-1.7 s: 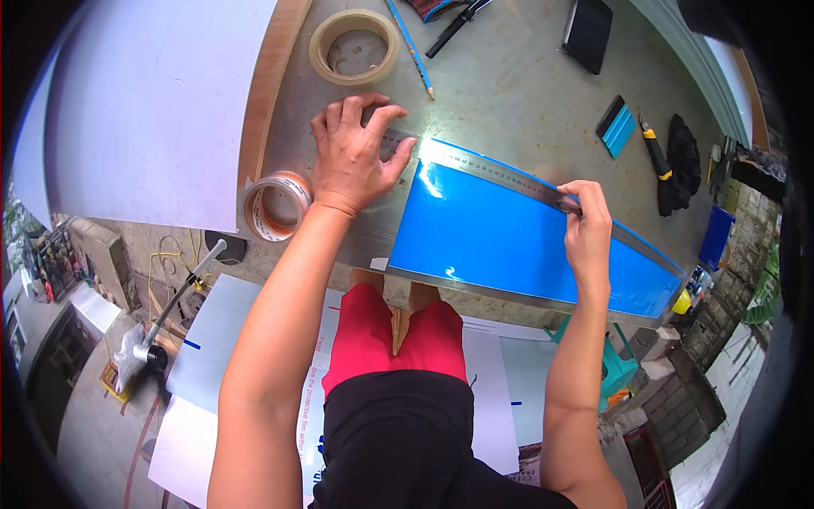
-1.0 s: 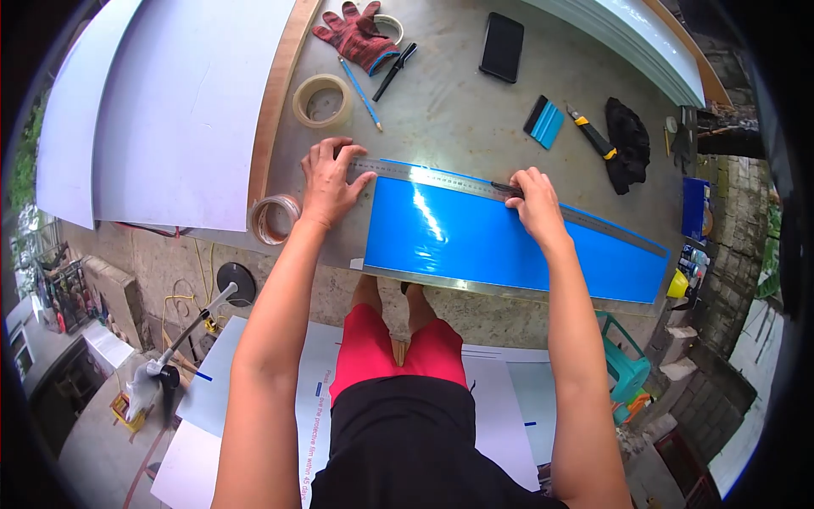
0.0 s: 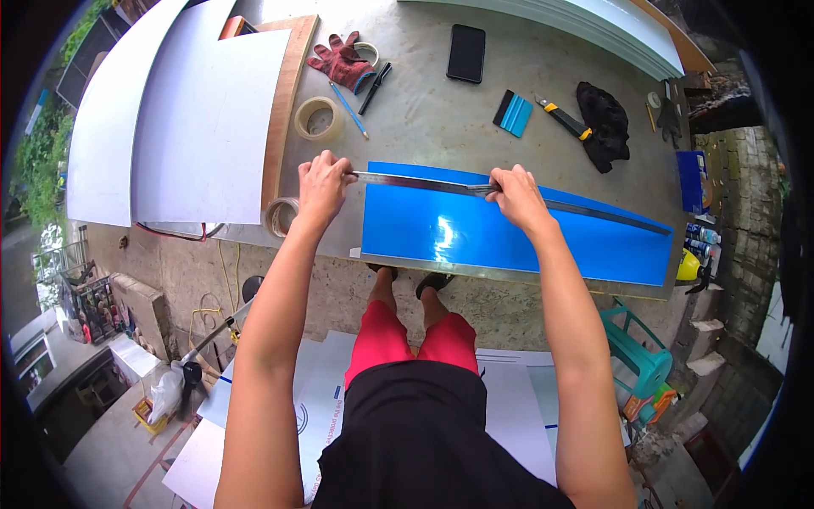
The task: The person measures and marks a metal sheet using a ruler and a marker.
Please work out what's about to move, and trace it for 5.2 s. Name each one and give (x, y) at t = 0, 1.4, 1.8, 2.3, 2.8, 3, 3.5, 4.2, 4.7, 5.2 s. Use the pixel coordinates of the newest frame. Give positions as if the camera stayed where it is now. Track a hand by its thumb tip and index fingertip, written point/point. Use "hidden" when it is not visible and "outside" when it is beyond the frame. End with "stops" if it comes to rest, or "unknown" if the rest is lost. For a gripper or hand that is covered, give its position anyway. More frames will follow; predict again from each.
long steel ruler: (487, 192) (438, 370) (450, 375) (542, 332) (621, 304) (640, 291) (666, 280) (675, 282) (665, 268) (680, 240)
black marker: (483, 188) (464, 385) (471, 392) (540, 395) (583, 391) (606, 381) (655, 363) (664, 357) (654, 355) (662, 341)
left hand: (353, 179)/(346, 175) (304, 280)/(301, 273) (317, 252)/(317, 240) (546, 269)/(525, 207) (654, 247)/(647, 252) (665, 239)/(657, 245) (621, 256)/(624, 249) (587, 319)/(590, 315) (585, 273)/(589, 266) (523, 281)/(526, 278)
right hand: (495, 195)/(495, 191) (462, 394)/(476, 387) (469, 400)/(481, 393) (536, 396)/(542, 387) (576, 390)/(574, 385) (602, 375)/(600, 374) (650, 353)/(647, 357) (659, 345)/(655, 351) (649, 345)/(645, 350) (654, 328)/(648, 332)

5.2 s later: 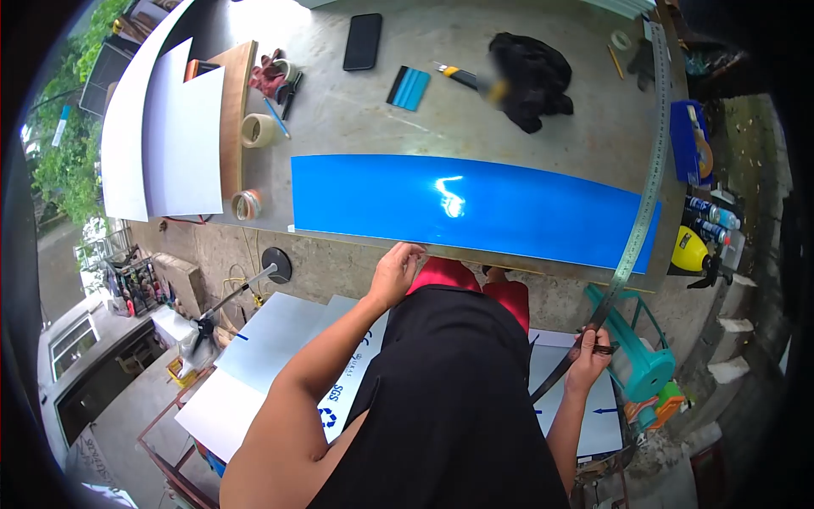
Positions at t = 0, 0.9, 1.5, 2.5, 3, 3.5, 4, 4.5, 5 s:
long steel ruler: (644, 216) (639, 203) (677, 256) (677, 258) (675, 255) (668, 256) (660, 258) (645, 253) (650, 252)
black marker: (602, 349) (602, 326) (629, 359) (632, 360) (629, 360) (626, 359) (623, 358) (615, 354) (620, 352)
left hand: (415, 254)/(420, 252) (352, 243)/(353, 239) (399, 272)/(400, 265) (405, 287)/(405, 279) (406, 285)/(406, 277) (409, 292)/(407, 283) stops
right hand: (590, 329)/(584, 332) (591, 304)/(584, 305) (623, 341)/(615, 342) stops

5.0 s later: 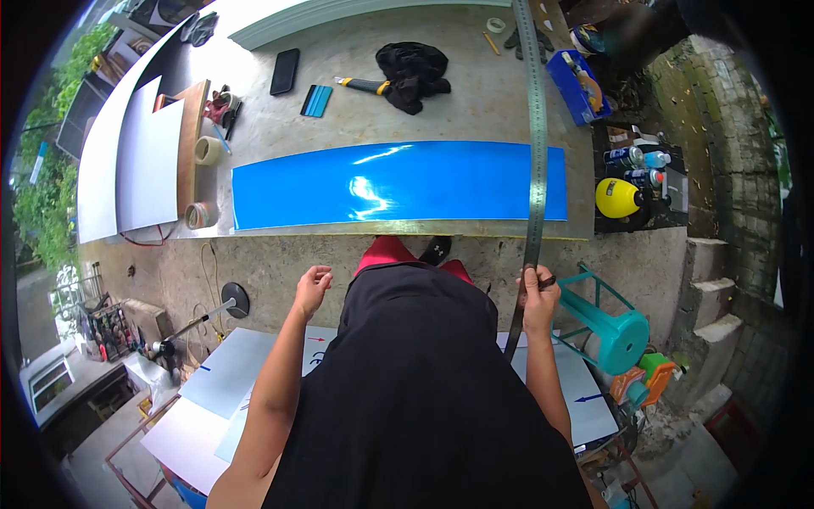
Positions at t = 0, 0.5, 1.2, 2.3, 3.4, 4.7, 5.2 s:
long steel ruler: (539, 172) (534, 165) (544, 170) (543, 176) (489, 200) (519, 239) (513, 241)
black marker: (546, 282) (545, 278) (552, 278) (551, 281) (471, 302) (485, 351) (481, 356)
left hand: (330, 275)/(330, 269) (332, 280)/(332, 275) (341, 280)/(337, 267) (376, 253)/(381, 221) (401, 113)/(409, 81) (365, 250)/(370, 219) unknown
right hand: (530, 267)/(524, 273) (529, 263)/(522, 270) (535, 264)/(528, 268) (535, 266)/(528, 275) (457, 285)/(452, 294) (473, 335)/(466, 338) (471, 340)/(464, 344)

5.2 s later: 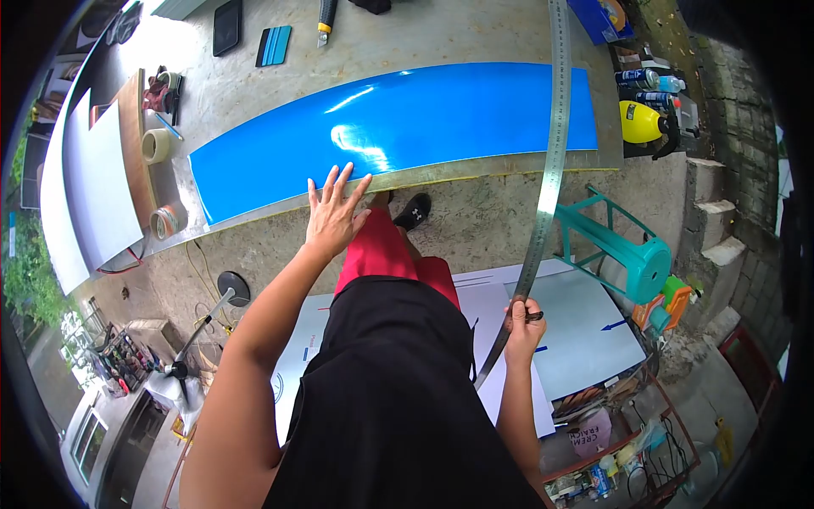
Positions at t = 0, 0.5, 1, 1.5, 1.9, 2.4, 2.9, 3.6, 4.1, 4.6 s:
long steel ruler: (552, 178) (551, 184) (552, 177) (539, 172) (544, 170) (574, 181) (574, 196) (578, 202) (575, 214) (556, 193)
black marker: (533, 317) (530, 317) (529, 313) (523, 305) (529, 297) (552, 298) (549, 311) (549, 318) (541, 326) (536, 315)
right hand: (519, 301)/(511, 305) (516, 302)/(508, 305) (515, 295)/(508, 300) (508, 287)/(500, 293) (515, 280)/(506, 285) (538, 285)/(529, 287) (535, 299)/(528, 299) (538, 305)/(528, 306) (530, 313)/(521, 315) (524, 303)/(516, 304)

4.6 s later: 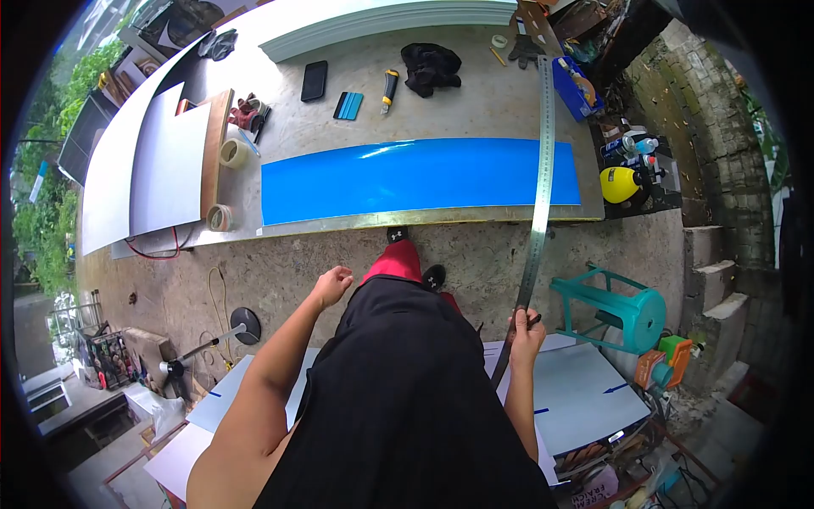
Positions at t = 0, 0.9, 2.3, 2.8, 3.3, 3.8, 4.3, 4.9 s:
long steel ruler: (541, 219) (516, 215) (496, 211) (472, 205) (407, 217) (435, 192) (433, 181) (436, 185)
black marker: (533, 321) (525, 318) (519, 315) (513, 302) (469, 242) (488, 194) (483, 178) (505, 188)
left hand: (353, 278)/(349, 273) (351, 276)/(349, 270) (353, 273)/(350, 268) (344, 254)/(339, 240) (377, 217)/(377, 186) (374, 204)/(374, 183) (381, 195)/(376, 177) (380, 195)/(371, 188)
right hand: (522, 309)/(515, 314) (512, 307)/(507, 314) (506, 303)/(504, 308) (500, 293)/(501, 295) (472, 239)/(465, 233) (487, 203)/(486, 185) (480, 186)/(480, 173) (497, 185)/(500, 175)

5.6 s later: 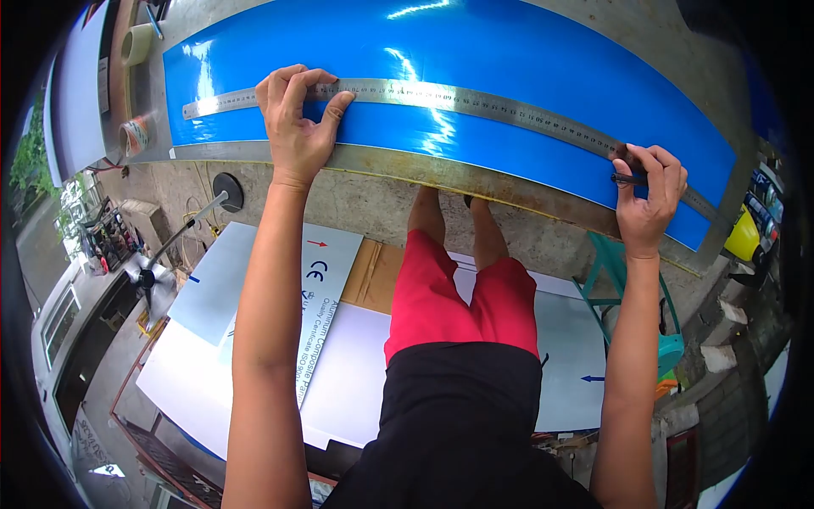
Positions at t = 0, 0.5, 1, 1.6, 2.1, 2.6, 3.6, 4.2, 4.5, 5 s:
long steel ruler: (464, 101) (469, 124) (468, 130) (459, 128) (453, 126) (461, 128) (447, 124) (460, 127) (467, 128) (487, 133)
black marker: (628, 179) (623, 196) (622, 200) stops
left hand: (349, 92)/(329, 80) (358, 114)/(328, 100) (364, 122)/(329, 105) stops
right hand: (614, 159)/(630, 147) (610, 174)/(628, 163) stops

